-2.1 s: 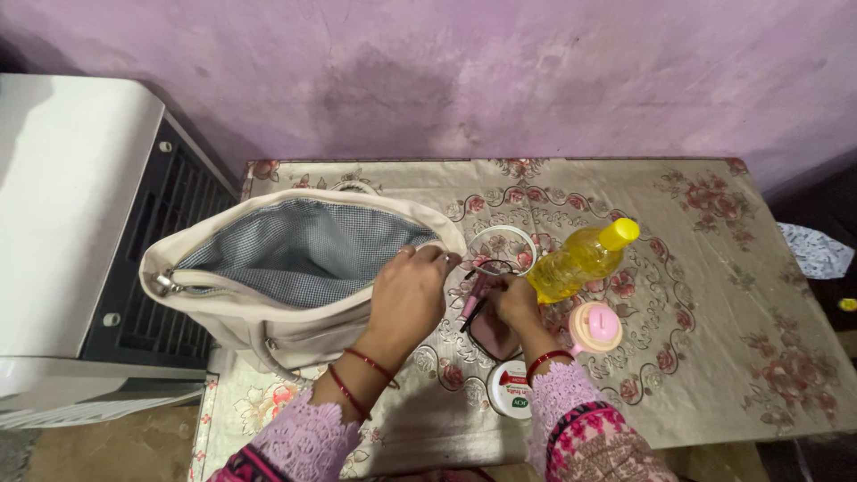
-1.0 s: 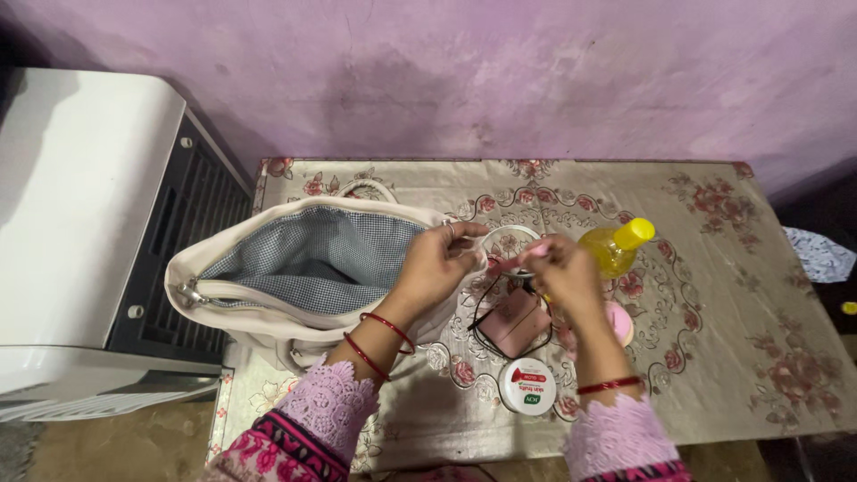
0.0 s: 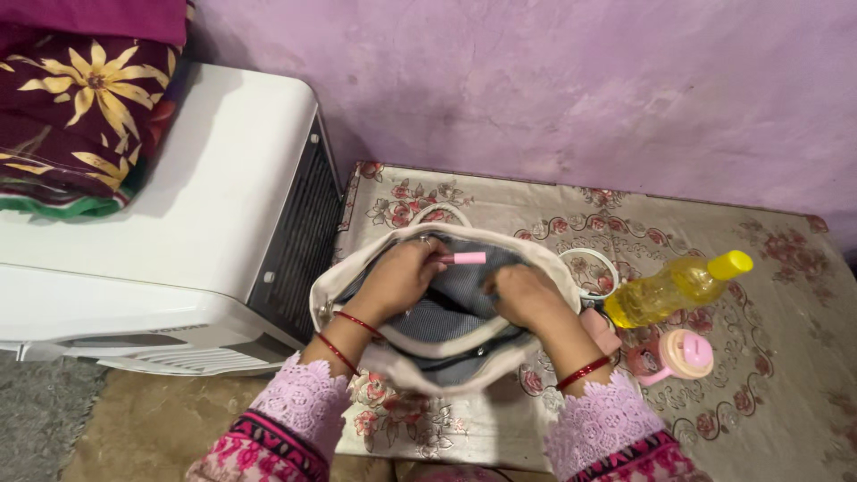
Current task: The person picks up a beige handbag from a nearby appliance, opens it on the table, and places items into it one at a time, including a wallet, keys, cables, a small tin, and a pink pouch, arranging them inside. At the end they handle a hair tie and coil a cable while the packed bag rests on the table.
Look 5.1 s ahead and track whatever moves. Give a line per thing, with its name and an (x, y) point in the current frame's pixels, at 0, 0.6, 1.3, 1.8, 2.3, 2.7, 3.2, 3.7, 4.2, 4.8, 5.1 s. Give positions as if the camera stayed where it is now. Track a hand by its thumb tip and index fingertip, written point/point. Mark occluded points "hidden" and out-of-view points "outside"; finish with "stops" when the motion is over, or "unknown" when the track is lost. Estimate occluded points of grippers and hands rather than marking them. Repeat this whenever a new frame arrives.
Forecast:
beige handbag: (442, 308) (452, 295) (443, 298) (443, 277) (440, 290) (425, 287) (422, 281) (439, 300) (434, 316) (445, 293) (432, 305)
pink lip gloss tube: (459, 258) (467, 301) hidden hidden hidden hidden hidden hidden hidden (472, 302) (472, 302)
white headband: (587, 273) (587, 273) (587, 273) (587, 273) (587, 273) (587, 273) (589, 275) (598, 276) (607, 281) hidden hidden
left hand: (441, 267)/(444, 260) (446, 298)/(451, 293) (485, 287)/(486, 274) (580, 280)/(574, 260) (589, 319)/(573, 274) (573, 298)/(581, 278) (562, 291)/(569, 264) (530, 284)/(533, 250) (443, 290)/(470, 268) (422, 317)/(462, 276) (418, 335)/(458, 286)
right hand: (502, 302)/(486, 290) (497, 363)/(483, 262) (494, 356)/(493, 250) (575, 290)/(559, 232) (610, 321)/(600, 303) (568, 327)/(570, 323) (571, 314)/(571, 304) (590, 301)/(589, 299) (570, 270)/(578, 275) (562, 285)/(580, 287) (539, 291)/(562, 298)

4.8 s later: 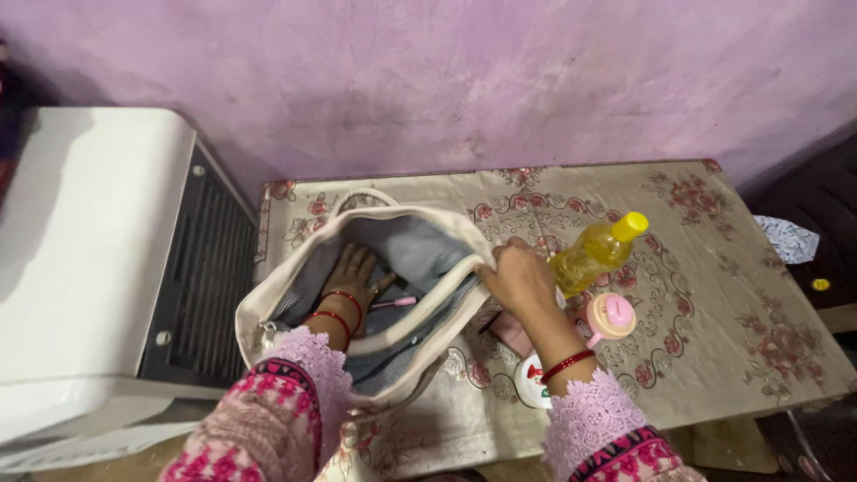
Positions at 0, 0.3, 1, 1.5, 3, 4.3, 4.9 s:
beige handbag: (364, 303) (357, 314) (380, 330) (353, 355) (334, 340) (383, 349) (417, 326)
white headband: hidden hidden (536, 257) (431, 268) (361, 312) hidden hidden
left hand: (353, 330)/(388, 278) (353, 349)/(387, 289) (417, 295)/(418, 281) (395, 255)/(407, 272) (261, 305)/(304, 259) (472, 299)/(477, 284) (511, 282)/(529, 260)
right hand: (476, 268)/(496, 266) (457, 279)/(482, 280) (554, 210)/(545, 204) (478, 220)/(473, 225) (399, 304)/(403, 307) (560, 333)/(563, 308) (523, 294)/(518, 288)

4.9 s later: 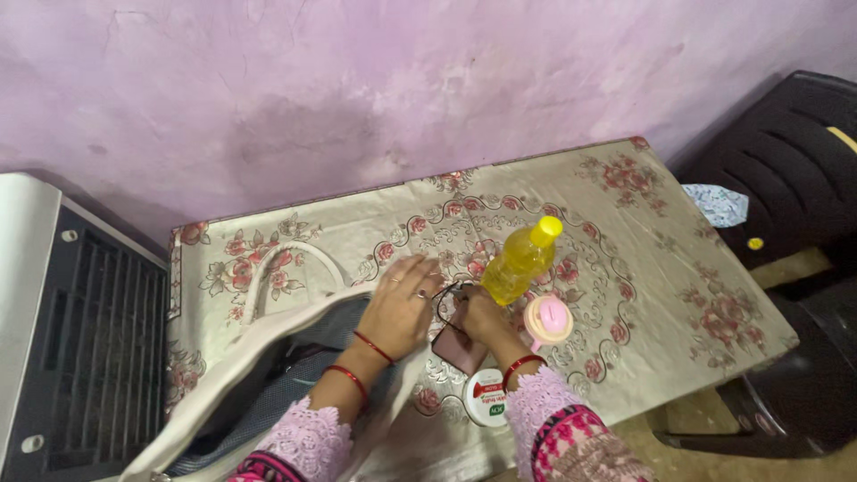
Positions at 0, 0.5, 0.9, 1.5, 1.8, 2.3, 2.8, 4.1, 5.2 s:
beige handbag: (288, 388) (257, 385) (247, 395) (259, 435) (259, 435) (259, 435) (265, 448) (188, 446) (186, 424)
keys with white fob: (466, 292) (457, 292) (450, 293) (443, 257) (409, 290) (385, 269) (401, 271) (267, 377) (268, 366)
black cable: (450, 303) (423, 308) (442, 315) (436, 321) stops
left hand: (424, 303)/(439, 278) (372, 293)/(389, 258) (370, 294)/(387, 261) (402, 272)/(396, 238) (399, 266)/(403, 258) (361, 255)/(361, 254) (371, 347)/(382, 333) (171, 377)/(200, 339) (144, 368)/(182, 324)
right hand: (461, 301)/(457, 295) (460, 303)/(462, 295) (452, 285)/(461, 280) (450, 239)/(455, 237) (408, 267)/(408, 269) (376, 277)/(381, 251) (423, 232)/(406, 238) (257, 349)/(255, 340) (274, 344)/(266, 351)

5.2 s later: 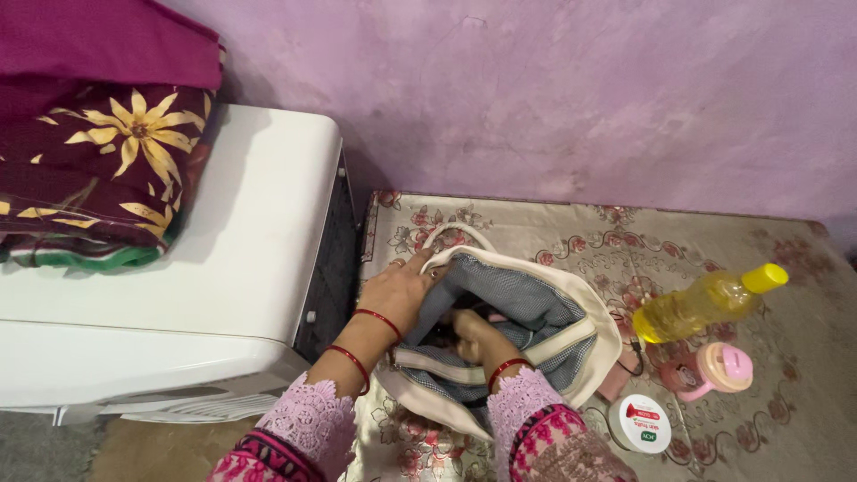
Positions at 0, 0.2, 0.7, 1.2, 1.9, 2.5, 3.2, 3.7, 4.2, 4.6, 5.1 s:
beige handbag: (495, 340) (495, 342) (509, 331) (525, 312) (526, 324) (527, 327) (533, 330) (524, 348) (507, 342) (512, 352) (513, 353)
black cosmetic pencil: hidden hidden hidden hidden (587, 354) (561, 356) (614, 274) (506, 293) (484, 290) (517, 306) hidden
left hand: (411, 293)/(444, 268) (409, 291)/(438, 270) (479, 284)/(471, 270) (561, 295)/(534, 276) (601, 318)/(565, 258) (588, 312)/(563, 261) (581, 317)/(566, 262) (489, 307)/(505, 283) (468, 303)/(479, 287) (498, 314)/(503, 305) (511, 329)/(507, 313)
right hand: (442, 317)/(432, 321) (455, 321)/(452, 323) (550, 412)/(546, 349) (579, 379)/(570, 366) (610, 338)/(601, 333) (566, 351)/(566, 348) (630, 276)/(632, 268) (513, 319)/(519, 292) (562, 347)/(547, 345) (584, 363)/(572, 350) (567, 358)/(557, 334)

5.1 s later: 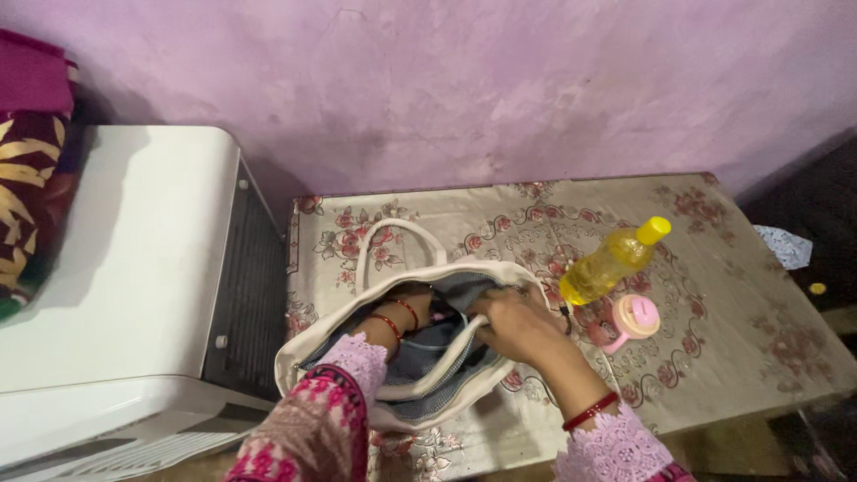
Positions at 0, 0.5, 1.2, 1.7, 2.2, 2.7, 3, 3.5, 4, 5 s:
beige handbag: (415, 345) (412, 323) (401, 297) (392, 286) (404, 302) (411, 309) (419, 326) (411, 348) (401, 346) (401, 346)
pink wallet: hidden hidden hidden (532, 338) (531, 333) (531, 315) (551, 280) (452, 268) (392, 260) (437, 241)
left hand: (439, 316)/(435, 301) (411, 337)/(457, 292) (401, 265)/(410, 254) (395, 273)/(420, 266) (420, 282)/(436, 258) (436, 274)/(446, 247) (451, 285)/(447, 253) (441, 317)/(407, 218) (389, 270)/(389, 258) (394, 238)/(423, 241)
right hand: (483, 336)/(473, 314) (462, 268)/(475, 259) (533, 310)/(535, 284) (532, 360)/(526, 326) (529, 357)/(526, 315) (541, 320)/(542, 313) (579, 293)/(578, 281) (495, 283)/(487, 262) (414, 290)/(415, 249) (436, 241)/(432, 231)

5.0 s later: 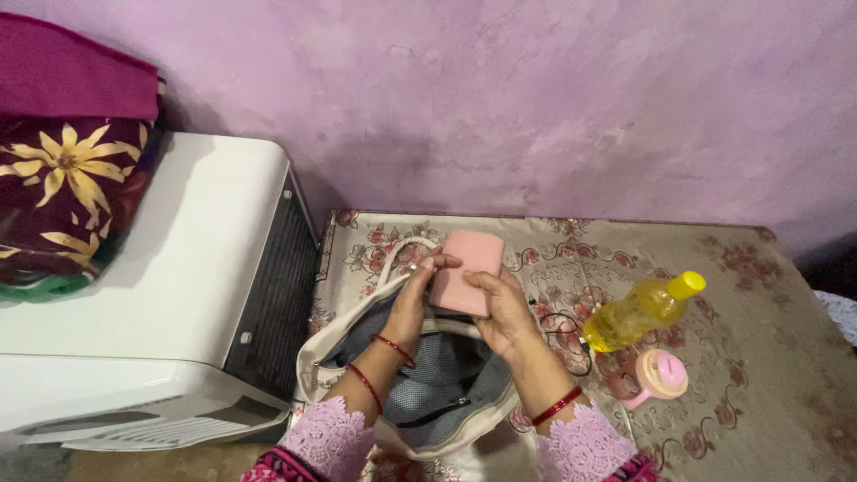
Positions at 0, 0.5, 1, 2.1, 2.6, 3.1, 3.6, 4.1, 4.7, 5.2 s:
beige handbag: (415, 371) (424, 343) (422, 345) (431, 343) (425, 354) (426, 347) (429, 366) (445, 380) (447, 387) (441, 362)
pink wallet: (467, 272) (458, 316) (460, 287) (458, 280) (449, 301) (489, 309) (493, 303) (471, 363) (457, 345) (464, 385)
left hand: (425, 263)/(454, 270) (415, 274)/(426, 263) (465, 387)/(449, 353) (446, 340)/(431, 324) (380, 309)/(381, 307) (408, 304)/(419, 281) (414, 385)/(429, 378) (407, 395)/(417, 388) (431, 401)/(467, 381) (419, 320)/(470, 322)
right hand: (466, 272)/(464, 261) (464, 339)/(463, 309) (463, 307)/(467, 278) (462, 302)/(464, 270) (453, 322)/(453, 292) (498, 330)/(492, 303) (492, 318)/(488, 287) (491, 373)/(476, 353) (470, 364)/(459, 331) (486, 381)/(470, 376)

